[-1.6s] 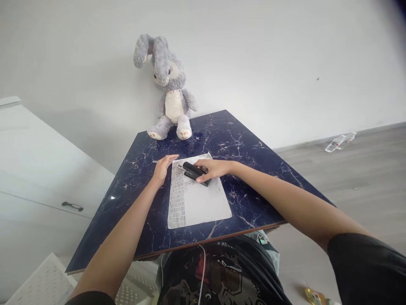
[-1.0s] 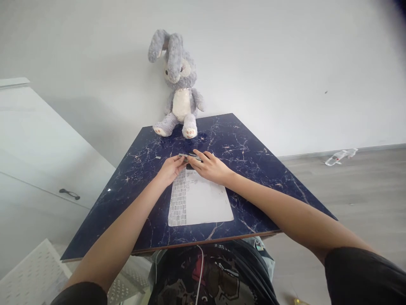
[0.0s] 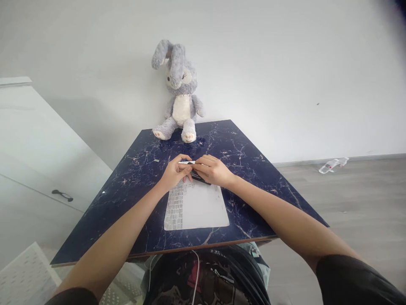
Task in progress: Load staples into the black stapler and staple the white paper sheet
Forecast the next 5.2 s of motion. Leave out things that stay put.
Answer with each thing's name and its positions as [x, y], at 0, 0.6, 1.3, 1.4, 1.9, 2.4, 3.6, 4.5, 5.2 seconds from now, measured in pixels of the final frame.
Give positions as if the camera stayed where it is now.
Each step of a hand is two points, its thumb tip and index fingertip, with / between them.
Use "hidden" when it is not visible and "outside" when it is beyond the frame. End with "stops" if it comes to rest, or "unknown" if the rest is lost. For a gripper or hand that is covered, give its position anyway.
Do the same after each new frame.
black stapler: [197, 170] [199, 173] [199, 173] [199, 173] [199, 173] [196, 172] [203, 168] [214, 156] [216, 162]
left hand: [194, 168]/[192, 161] [156, 165]/[159, 161] [175, 158]/[172, 158] [176, 158]/[174, 157] [174, 158]/[178, 154] [185, 169]/[187, 167] [186, 173]/[188, 168] [195, 179]/[198, 166] [200, 182]/[208, 174]
right hand: [196, 170]/[188, 169] [227, 153]/[225, 149] [213, 163]/[211, 164] [213, 163]/[211, 164] [213, 164]/[211, 165] [196, 177]/[194, 172] [202, 169]/[199, 164] [210, 156]/[210, 152] [213, 164]/[210, 160]

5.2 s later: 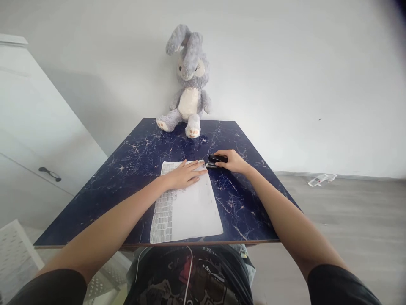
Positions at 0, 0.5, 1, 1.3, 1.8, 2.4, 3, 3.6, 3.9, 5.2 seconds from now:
black stapler: [218, 161] [216, 162] [212, 163] [211, 163] [211, 162] [207, 165] [219, 161] [188, 174] [192, 175] [218, 173]
white paper sheet: [186, 204] [186, 204] [186, 204] [186, 204] [186, 204] [186, 204] [186, 204] [186, 204] [186, 204] [219, 193]
left hand: [200, 178]/[208, 171] [203, 179]/[212, 171] [204, 179]/[214, 171] [206, 179]/[214, 171] [205, 180]/[214, 171] [205, 180]/[214, 172] [203, 180]/[208, 169] [172, 152]/[176, 151] [174, 157]/[177, 156] [194, 191]/[203, 176]
right hand: [216, 163]/[212, 158] [210, 158]/[212, 162] [212, 153]/[214, 162] [212, 154]/[213, 162] [213, 156]/[213, 161] [209, 157]/[213, 163] [215, 163]/[220, 162] [191, 180]/[194, 177] [199, 181]/[200, 177] [231, 154]/[228, 154]

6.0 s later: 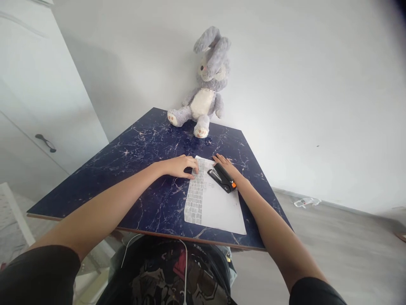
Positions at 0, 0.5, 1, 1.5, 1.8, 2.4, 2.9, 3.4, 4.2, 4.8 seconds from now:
white paper sheet: [214, 197] [214, 195] [214, 195] [214, 195] [214, 195] [214, 195] [214, 195] [214, 195] [158, 188] [181, 191]
left hand: [196, 179]/[198, 176] [202, 171]/[205, 161] [199, 187]/[208, 168] [194, 201]/[209, 173] [191, 208]/[209, 177] [189, 207]/[208, 177] [190, 209]/[208, 178] [176, 132]/[167, 144] [128, 119]/[123, 132] [163, 130]/[152, 141]
right hand: [215, 165]/[211, 157] [215, 160]/[219, 154] [215, 160]/[219, 154] [215, 160]/[219, 154] [215, 160]/[219, 154] [215, 160]/[219, 154] [215, 160]/[219, 154] [210, 160]/[213, 154] [153, 148]/[148, 144] [183, 163]/[176, 156]

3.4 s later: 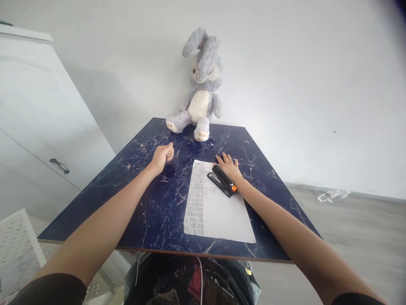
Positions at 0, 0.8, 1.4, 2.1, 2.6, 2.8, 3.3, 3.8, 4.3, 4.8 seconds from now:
black stapler: [223, 180] [223, 180] [223, 180] [207, 175] [207, 173] [208, 173] [209, 170] [205, 169] [208, 178] [203, 179]
white paper sheet: [217, 204] [162, 201] [186, 201] [201, 201] stops
left hand: [174, 141]/[166, 154] [125, 135]/[123, 148] [161, 141]/[150, 152] [199, 188]/[201, 173] [198, 184]/[202, 168] [196, 187]/[202, 164] [185, 149]/[193, 151] [199, 162]/[200, 162] [185, 149]/[185, 145] [189, 154]/[189, 149]
right hand: [214, 163]/[216, 156] [155, 159]/[149, 155] [186, 170]/[178, 165] [209, 187]/[206, 177] [221, 171]/[209, 167] [221, 172]/[210, 165] [214, 173]/[211, 167] [215, 179]/[206, 175] [212, 179]/[212, 174] [215, 171]/[210, 166]

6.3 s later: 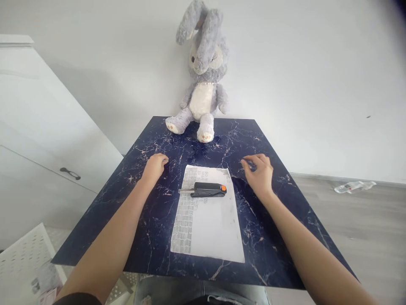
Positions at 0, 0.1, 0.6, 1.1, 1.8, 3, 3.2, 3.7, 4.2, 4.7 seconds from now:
black stapler: [208, 190] [208, 190] [214, 180] [214, 180] [214, 180] [219, 181] [239, 165] [232, 173] [231, 177] [227, 177]
left hand: [166, 161]/[170, 161] [170, 160]/[172, 160] [199, 179]/[198, 175] [201, 183]/[200, 179] [201, 183]/[200, 180] [205, 190]/[207, 171] [204, 192]/[206, 181] [208, 195]/[220, 187] [210, 197]/[224, 187] [217, 199]/[229, 188]
right hand: [244, 161]/[243, 159] [229, 171]/[226, 168] [218, 184]/[217, 177] [218, 185]/[216, 177] [218, 185]/[216, 177] [218, 184]/[221, 177] [238, 166]/[241, 162] [232, 177]/[230, 170] [227, 177]/[226, 175] [227, 168]/[229, 178]

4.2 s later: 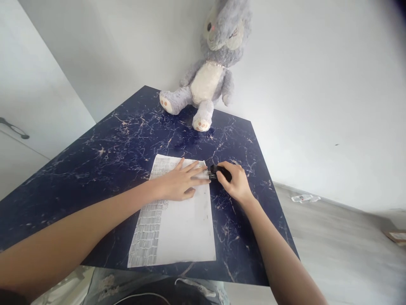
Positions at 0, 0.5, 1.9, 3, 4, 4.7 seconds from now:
black stapler: [219, 173] [216, 172] [224, 167] [222, 188] [218, 192] [218, 192]
white paper sheet: [176, 213] [176, 213] [176, 213] [176, 213] [176, 213] [183, 207]
left hand: [193, 190]/[211, 181] [200, 192]/[216, 183] [201, 193]/[214, 184] [167, 135]/[164, 141] [163, 131]/[160, 136] [159, 130]/[159, 135]
right hand: [217, 172]/[216, 170] [219, 163]/[217, 173] [229, 159]/[227, 169] [225, 193]/[220, 176] [206, 165]/[206, 153] [188, 159]/[192, 142]

